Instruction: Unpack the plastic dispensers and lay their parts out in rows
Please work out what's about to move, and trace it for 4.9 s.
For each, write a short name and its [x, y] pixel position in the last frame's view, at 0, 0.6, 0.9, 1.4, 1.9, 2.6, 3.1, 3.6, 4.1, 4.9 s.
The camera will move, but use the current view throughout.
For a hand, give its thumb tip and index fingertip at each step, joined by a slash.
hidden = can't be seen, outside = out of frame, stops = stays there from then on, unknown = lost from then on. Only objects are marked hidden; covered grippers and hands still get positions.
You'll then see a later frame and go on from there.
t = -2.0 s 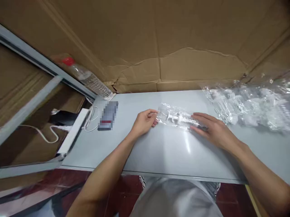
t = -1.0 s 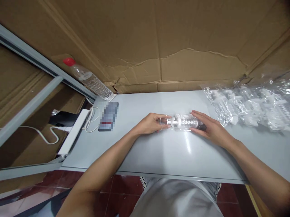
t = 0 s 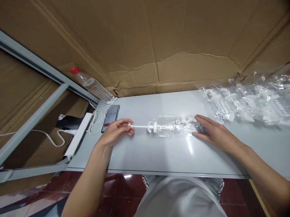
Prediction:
clear plastic bag: [180, 126] [186, 135] stops
white dispenser plunger: [145, 127] [121, 114] [161, 104] [164, 112] [162, 109] [159, 111] [159, 111] [159, 111] [158, 111] [130, 106]
clear graduated dispenser barrel: [166, 127] [144, 112] [181, 103] [176, 110] [173, 107] [171, 109] [172, 109] [171, 109] [169, 109] [133, 99]
small white nozzle: [179, 127] [159, 111] [164, 110] [174, 108] [186, 105] [184, 107] [186, 107] [185, 107] [184, 105] [185, 114]
left hand: [133, 127]/[132, 124] [108, 117]/[108, 112] [150, 103]/[150, 101] [174, 117]/[171, 105] [171, 110]/[168, 110] [168, 114]/[165, 109] [168, 115]/[165, 108] [167, 114]/[164, 108] [165, 110]/[162, 110] [135, 105]/[126, 103]
right hand: [196, 133]/[194, 117] [204, 132]/[200, 116] [185, 92]/[185, 104] [181, 97]/[181, 110] [184, 97]/[194, 112] [184, 101]/[185, 112] [185, 100]/[188, 113] [184, 101]/[188, 114] [184, 104]/[186, 111] [184, 116]/[191, 118]

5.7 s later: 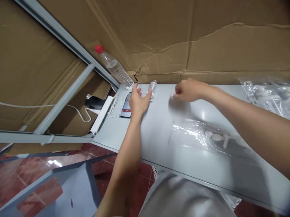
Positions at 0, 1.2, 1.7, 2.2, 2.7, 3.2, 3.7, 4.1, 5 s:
white dispenser plunger: [149, 95] [143, 97] [130, 98] [142, 88] [141, 88] [144, 88] stops
clear graduated dispenser barrel: [152, 87] [150, 91] [150, 90] [152, 93] [155, 92] [154, 93] [152, 92] [152, 92] [150, 89]
small white nozzle: [174, 96] hidden [161, 92] [161, 92] [161, 92] hidden hidden hidden [157, 89]
left hand: [150, 91]/[138, 84] [149, 98]/[143, 90] [136, 100]/[131, 98] [145, 94]/[141, 87] [146, 92]/[139, 82] [146, 94]/[145, 87] [146, 91]/[144, 84] [144, 88]/[141, 83] [154, 94]/[147, 89]
right hand: [175, 99]/[182, 99] [156, 91]/[150, 89] [156, 85]/[151, 87] [158, 91]/[149, 91] [168, 89]/[160, 84] [161, 95]/[155, 87] [158, 93]/[154, 85] [160, 95]/[155, 84] [159, 93]/[156, 89]

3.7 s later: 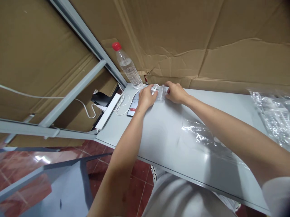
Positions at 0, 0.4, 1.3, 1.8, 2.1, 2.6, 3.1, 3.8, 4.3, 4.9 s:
clear plastic bag: [210, 139] [210, 139] [210, 139] [210, 139] [210, 139] [210, 139] [210, 139] [210, 139] [210, 139] [229, 148]
white dispenser plunger: [154, 89] [153, 88] [155, 89] [154, 90] [154, 89] [155, 90] [155, 90] [152, 93] [152, 95] [153, 96]
left hand: [156, 92]/[154, 85] [155, 89]/[152, 84] [164, 96]/[158, 90] [164, 96]/[155, 90] [163, 95]/[155, 86] [167, 91]/[160, 87] [160, 89]/[155, 88] [152, 96]/[150, 93] [153, 98]/[152, 95] [196, 142]/[195, 140]
right hand: [168, 95]/[164, 87] [170, 98]/[166, 86] [168, 95]/[166, 91] [169, 97]/[166, 89] [170, 98]/[169, 92] [171, 97]/[169, 95] [170, 96]/[167, 94] [169, 98]/[167, 94] [171, 99]/[170, 93] [241, 158]/[238, 144]

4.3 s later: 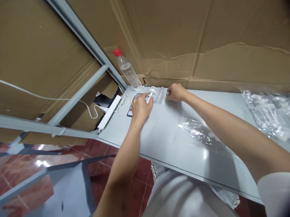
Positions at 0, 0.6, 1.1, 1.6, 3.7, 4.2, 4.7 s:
clear plastic bag: [203, 135] [215, 139] [216, 139] [220, 122] hidden [228, 137] [228, 137]
long thin white nozzle: hidden hidden hidden hidden [181, 141] [178, 152] [180, 125]
small white nozzle: hidden hidden hidden hidden [180, 120] [176, 118] [172, 110]
left hand: [151, 98]/[150, 95] [191, 136]/[190, 135] [198, 138]/[197, 129] [196, 120]/[198, 123] [185, 118]/[189, 116] [176, 126]/[179, 120] [172, 123]/[179, 116]
right hand: [169, 99]/[168, 93] [233, 150]/[230, 138] [239, 156]/[242, 136] [268, 127]/[255, 122] unknown

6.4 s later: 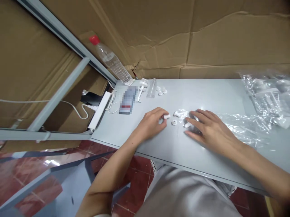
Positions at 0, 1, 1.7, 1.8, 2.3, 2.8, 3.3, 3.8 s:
small white nozzle: [167, 116] [165, 95] stops
small white nozzle: [174, 122] [173, 122] [166, 95] stops
small white nozzle: [177, 114] [177, 114] [177, 114] [177, 114] [178, 114] [157, 103] [160, 99] [162, 99]
left hand: [164, 119]/[171, 115] [173, 125]/[173, 120] [164, 98]/[164, 94] [166, 104]/[166, 101] [174, 116]/[176, 112] [158, 105]/[159, 102] [159, 101]/[158, 98] [181, 127]/[183, 123]
right hand: [188, 130]/[186, 119] [188, 133]/[191, 116] [188, 134]/[193, 116] [187, 134]/[193, 115] [187, 135]/[195, 115] [187, 135]/[194, 116] [187, 135]/[195, 116] [186, 136]/[193, 113]

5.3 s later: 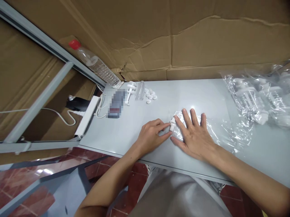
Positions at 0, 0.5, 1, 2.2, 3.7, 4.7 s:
clear plastic bag: [213, 133] [212, 130] [212, 130] [223, 143] outside outside
small white nozzle: [172, 127] [151, 105] [154, 101] stops
small white nozzle: [173, 121] [173, 121] [173, 121] [154, 112] [151, 104] [151, 104]
dispenser kit in clear bag: hidden hidden hidden [248, 103] [214, 119] [200, 122]
left hand: [171, 132]/[171, 126] [149, 109]/[152, 105] [151, 103]/[152, 102] [156, 116]/[159, 112] [191, 115]/[183, 116] [181, 127]/[182, 119]

